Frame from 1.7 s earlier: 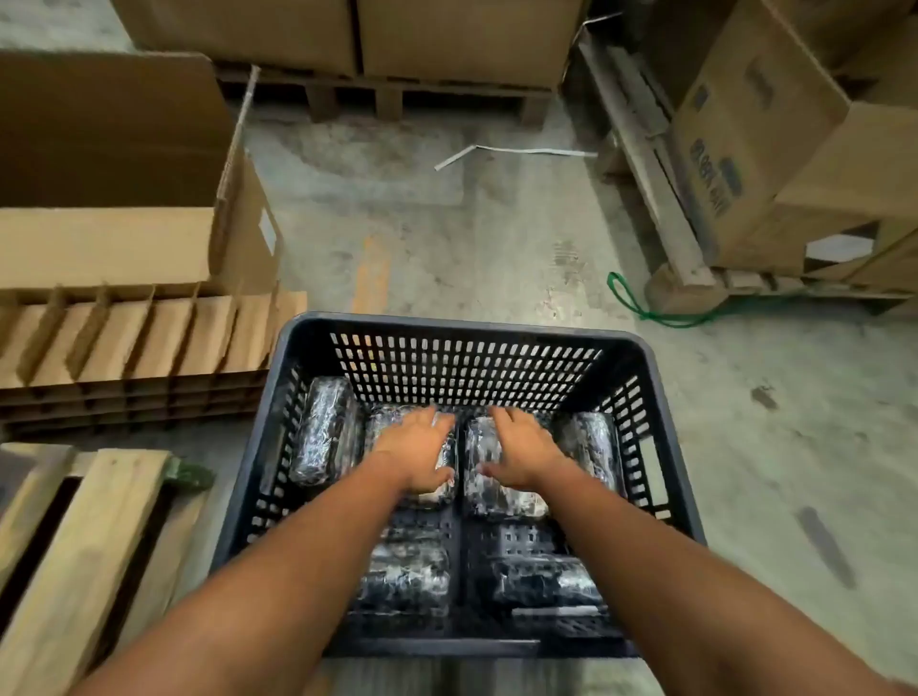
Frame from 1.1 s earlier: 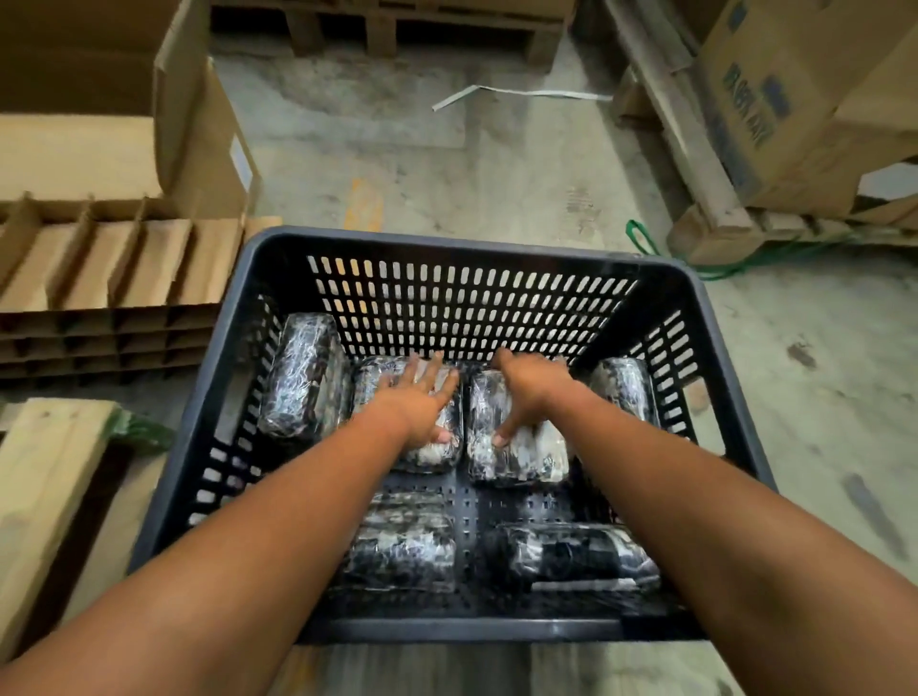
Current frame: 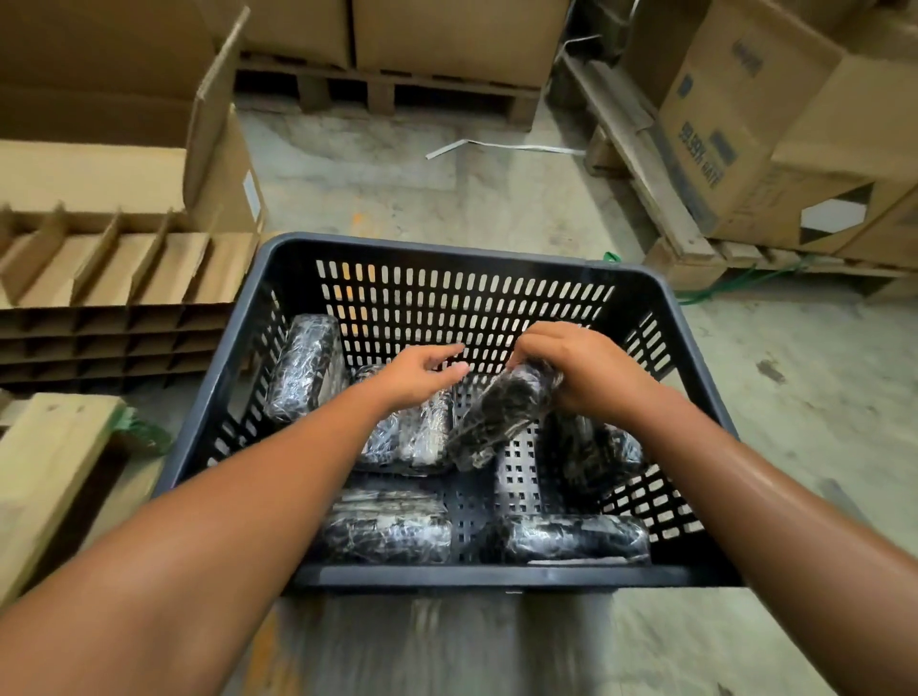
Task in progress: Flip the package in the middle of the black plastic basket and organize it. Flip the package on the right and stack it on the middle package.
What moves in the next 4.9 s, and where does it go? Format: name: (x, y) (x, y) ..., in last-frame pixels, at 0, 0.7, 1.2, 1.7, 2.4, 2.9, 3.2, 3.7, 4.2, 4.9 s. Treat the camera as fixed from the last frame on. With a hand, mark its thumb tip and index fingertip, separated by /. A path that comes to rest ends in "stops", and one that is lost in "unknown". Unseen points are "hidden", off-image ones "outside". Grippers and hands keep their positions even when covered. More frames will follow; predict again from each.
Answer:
black plastic-wrapped package with white label: (502, 413) (502, 350) (503, 380) (508, 393) (509, 399) (519, 455) stops
black plastic-wrapped package with white label: (600, 448) (600, 448) (600, 448) (600, 448) (600, 448) (596, 427) (595, 428) (596, 405) (568, 338) (520, 385)
left hand: (472, 368)/(466, 340) (492, 335)/(457, 271) (501, 381)/(480, 325) (512, 442)/(501, 362) (506, 448)/(472, 369) (508, 464)/(516, 391) (501, 467)/(515, 395) (556, 467)/(563, 364) (549, 377)/(537, 277) (502, 397)/(510, 337)
right hand: (531, 393)/(514, 370) (574, 336)/(554, 286) (502, 442)/(543, 323) (507, 465)/(544, 354) (514, 471)/(537, 377) (600, 467)/(588, 365) (610, 475)/(575, 370) (604, 475)/(594, 342) (596, 322)/(613, 256) (533, 446)/(561, 322)

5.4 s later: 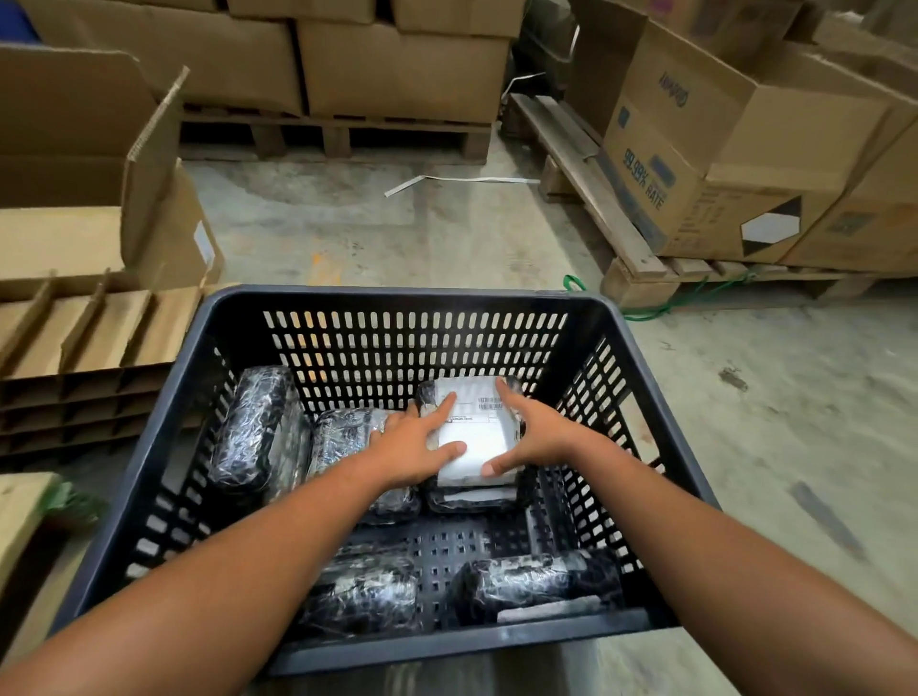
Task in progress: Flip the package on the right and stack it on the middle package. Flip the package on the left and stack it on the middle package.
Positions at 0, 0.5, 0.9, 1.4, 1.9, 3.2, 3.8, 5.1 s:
black plastic-wrapped package with white label: (472, 431) (474, 431) (476, 430) (476, 478) stops
black plastic-wrapped package with white label: (538, 588) (538, 588) (538, 588) (530, 585) (521, 551) (480, 418) (481, 406) (480, 410)
left hand: (467, 445)/(454, 389) (465, 443)/(453, 390) (470, 448)/(455, 391) (444, 482)/(470, 417) (442, 485)/(476, 429) (449, 411)/(441, 351) (473, 435)/(447, 361) (328, 384)/(315, 323)
right hand: (481, 477)/(499, 380) (485, 473)/(504, 380) (489, 460)/(508, 366) (554, 596)/(509, 533) (548, 558)/(496, 484) (505, 485)/(519, 365) (501, 455)/(527, 350) (371, 421)/(380, 335)

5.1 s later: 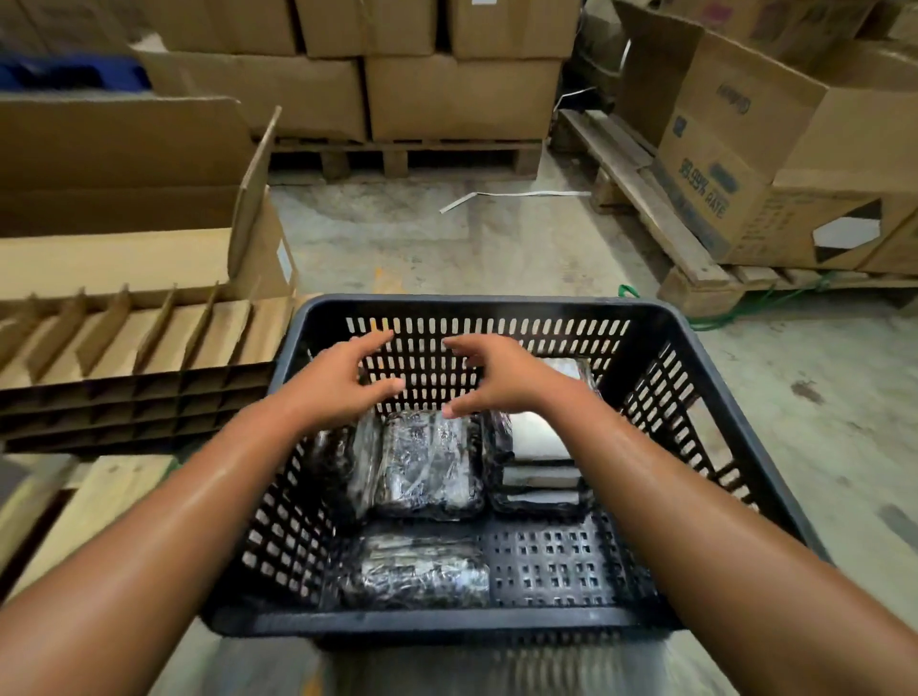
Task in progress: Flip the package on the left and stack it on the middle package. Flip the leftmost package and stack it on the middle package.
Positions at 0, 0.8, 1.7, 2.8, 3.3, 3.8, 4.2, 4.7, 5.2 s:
black plastic-wrapped package with white label: (429, 464) (422, 468) (424, 405) (428, 375) (424, 401) (425, 450) (429, 458) (428, 458) (416, 472)
left hand: (404, 383)/(392, 328) (359, 445)/(363, 379) (411, 404)/(433, 319) (442, 412)/(408, 326) (417, 475)/(406, 350) (425, 494)/(399, 430) (391, 490)/(390, 466) (392, 472)/(408, 431) (339, 360)/(328, 305)
right hand: (442, 418)/(448, 340) (401, 473)/(400, 407) (470, 382)/(464, 332) (440, 463)/(463, 323) (436, 464)/(457, 346) (435, 495)/(458, 410) (452, 517)/(468, 465) (447, 511)/(446, 443) (348, 461)/(361, 359)

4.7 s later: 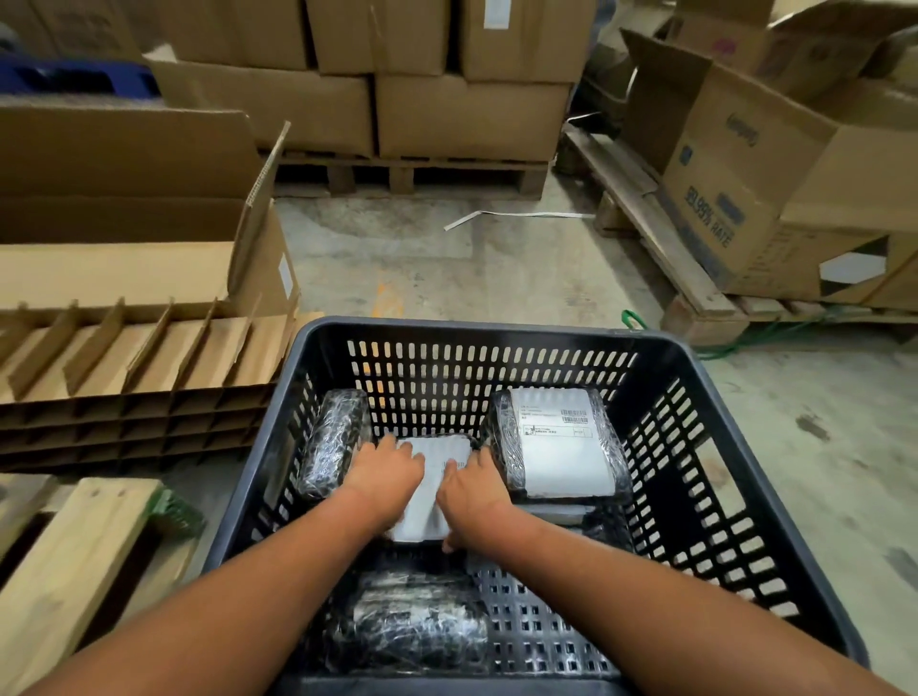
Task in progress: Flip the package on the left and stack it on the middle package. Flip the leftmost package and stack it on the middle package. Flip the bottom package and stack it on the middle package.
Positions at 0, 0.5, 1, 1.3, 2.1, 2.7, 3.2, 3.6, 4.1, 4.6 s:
black plastic-wrapped package with white label: (427, 488) (412, 515) stops
black plastic-wrapped package with white label: (334, 443) (334, 443) (323, 464) (327, 468) (413, 406) (397, 412) (407, 464) (426, 461) (402, 502) (402, 502)
left hand: (389, 502)/(407, 457) (340, 385)/(331, 327) (341, 394)/(314, 327) (342, 393)/(312, 327) (415, 415)/(411, 337) (402, 423)/(386, 352) (412, 494)/(415, 411) (408, 515)/(404, 410) (395, 437)/(388, 363) (339, 435)/(325, 371)
right hand: (446, 544)/(446, 470) (346, 493)/(363, 384) (347, 501)/(361, 402) (348, 478)/(376, 400) (475, 368)/(475, 325) (443, 498)/(466, 350) (442, 529)/(450, 430) (448, 527)/(462, 451) (411, 564)/(400, 452) (434, 629)/(377, 568)

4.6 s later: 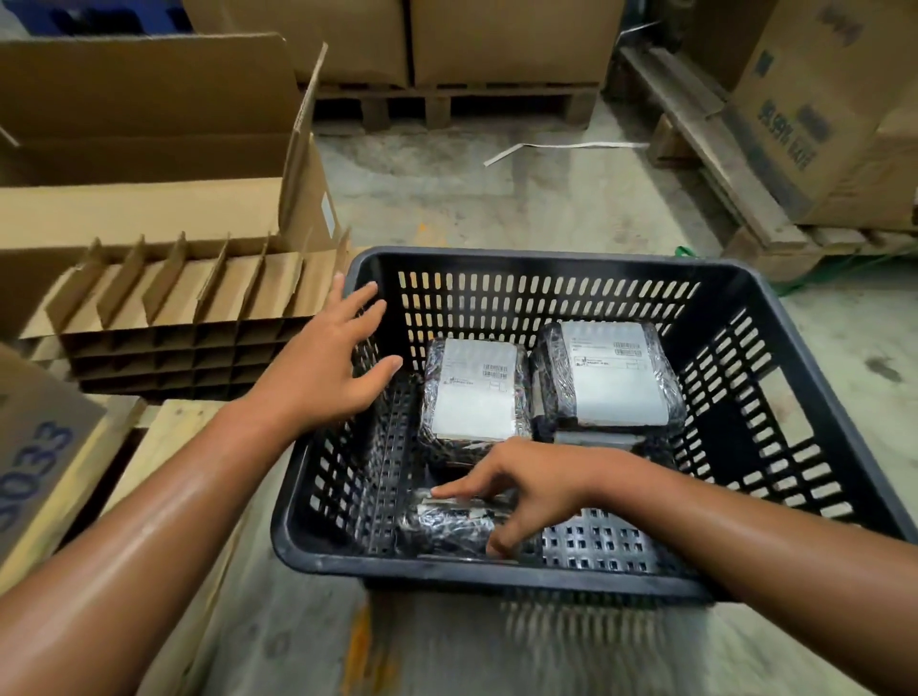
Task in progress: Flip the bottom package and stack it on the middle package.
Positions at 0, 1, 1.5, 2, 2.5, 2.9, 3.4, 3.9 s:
black plastic-wrapped package with white label: (459, 525) (483, 403) (500, 338) (485, 344) (481, 372) stops
left hand: (398, 358)/(382, 298) (442, 394)/(478, 315) (443, 318)/(461, 245) (455, 323)/(445, 280) (466, 397)/(441, 301) (461, 423)/(445, 318) stops
right hand: (490, 536)/(435, 482) (510, 394)/(490, 329) (555, 306)/(559, 242) (504, 421)/(546, 280) (485, 439)/(528, 314) (478, 431)/(503, 303) (484, 422)/(523, 322) (485, 423)/(522, 322)

